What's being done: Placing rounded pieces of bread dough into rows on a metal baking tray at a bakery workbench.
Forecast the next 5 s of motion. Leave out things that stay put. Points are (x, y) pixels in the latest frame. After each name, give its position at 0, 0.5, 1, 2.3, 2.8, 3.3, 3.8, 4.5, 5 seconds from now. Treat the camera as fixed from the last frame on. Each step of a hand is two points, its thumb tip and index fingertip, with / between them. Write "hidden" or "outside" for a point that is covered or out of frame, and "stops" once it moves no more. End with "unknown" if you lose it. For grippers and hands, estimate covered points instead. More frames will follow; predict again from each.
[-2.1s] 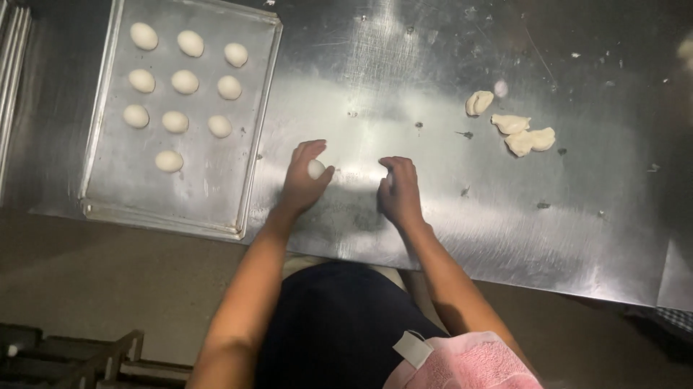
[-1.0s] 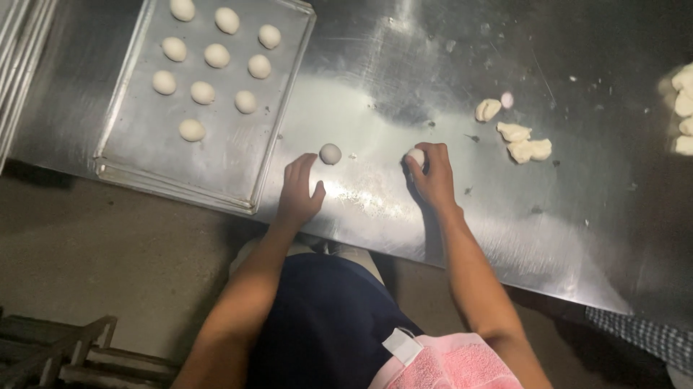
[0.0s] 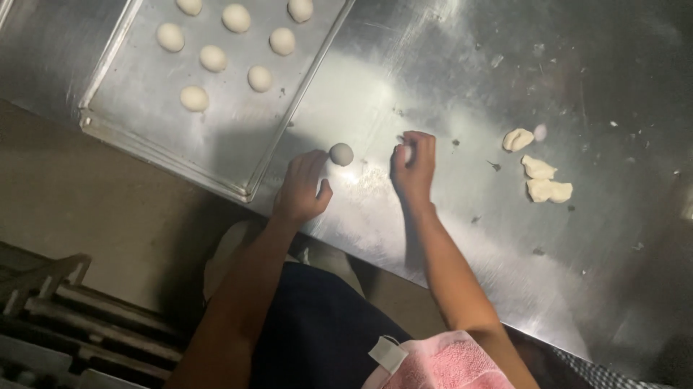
round dough ball: (341, 155) (341, 155) (341, 155) (190, 82) (183, 77) (181, 73) (171, 69) hidden hidden
round dough ball: (405, 152) (398, 160) (392, 167) (242, 90) (252, 94) (245, 92) (252, 97) hidden hidden
left hand: (324, 184)/(324, 155) (321, 182)/(321, 154) (316, 181)/(314, 150) (187, 90)/(175, 63) (185, 83)/(171, 61) (182, 84)/(175, 54) (183, 75)/(160, 60) (215, 70)/(210, 23) (204, 57)/(207, 21)
right hand: (409, 142)/(412, 133) (422, 164)/(421, 154) (389, 177)/(392, 153) (237, 96)/(260, 85) (251, 100)/(267, 91) (245, 108)/(254, 80) (257, 96)/(284, 87) (258, 79)/(284, 48) (254, 63)/(280, 40)

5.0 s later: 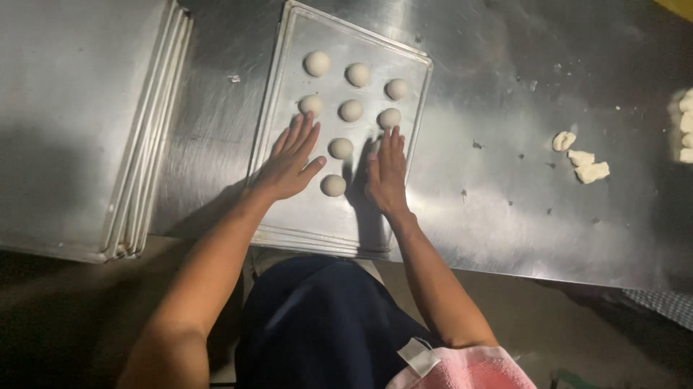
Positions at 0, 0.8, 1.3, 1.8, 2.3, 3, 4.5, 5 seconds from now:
left hand: (322, 161)/(315, 124) (344, 93)/(327, 48) (339, 86)/(328, 49) (260, 109)/(248, 80) (252, 120)/(242, 91) (253, 119)/(242, 89) (257, 117)/(247, 87) (257, 118)/(248, 89)
right hand: (369, 158)/(383, 133) (315, 167)/(338, 135) (319, 165)/(343, 133) (343, 159)/(359, 129) (343, 97)/(358, 68) (386, 67)/(393, 46) (418, 89)/(428, 69) (372, 166)/(390, 138)

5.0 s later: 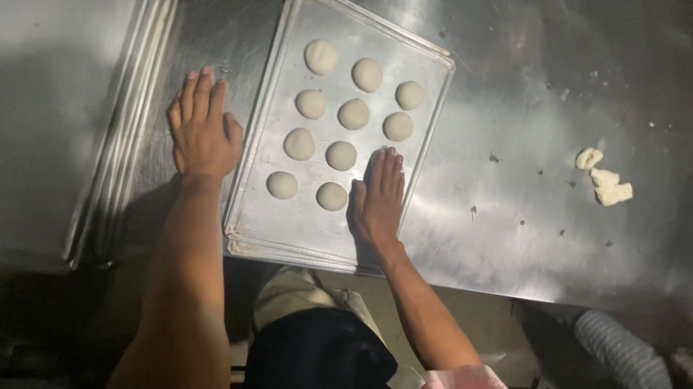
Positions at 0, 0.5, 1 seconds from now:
right hand: (359, 184)/(383, 155) (352, 183)/(378, 153) (383, 193)/(396, 169)

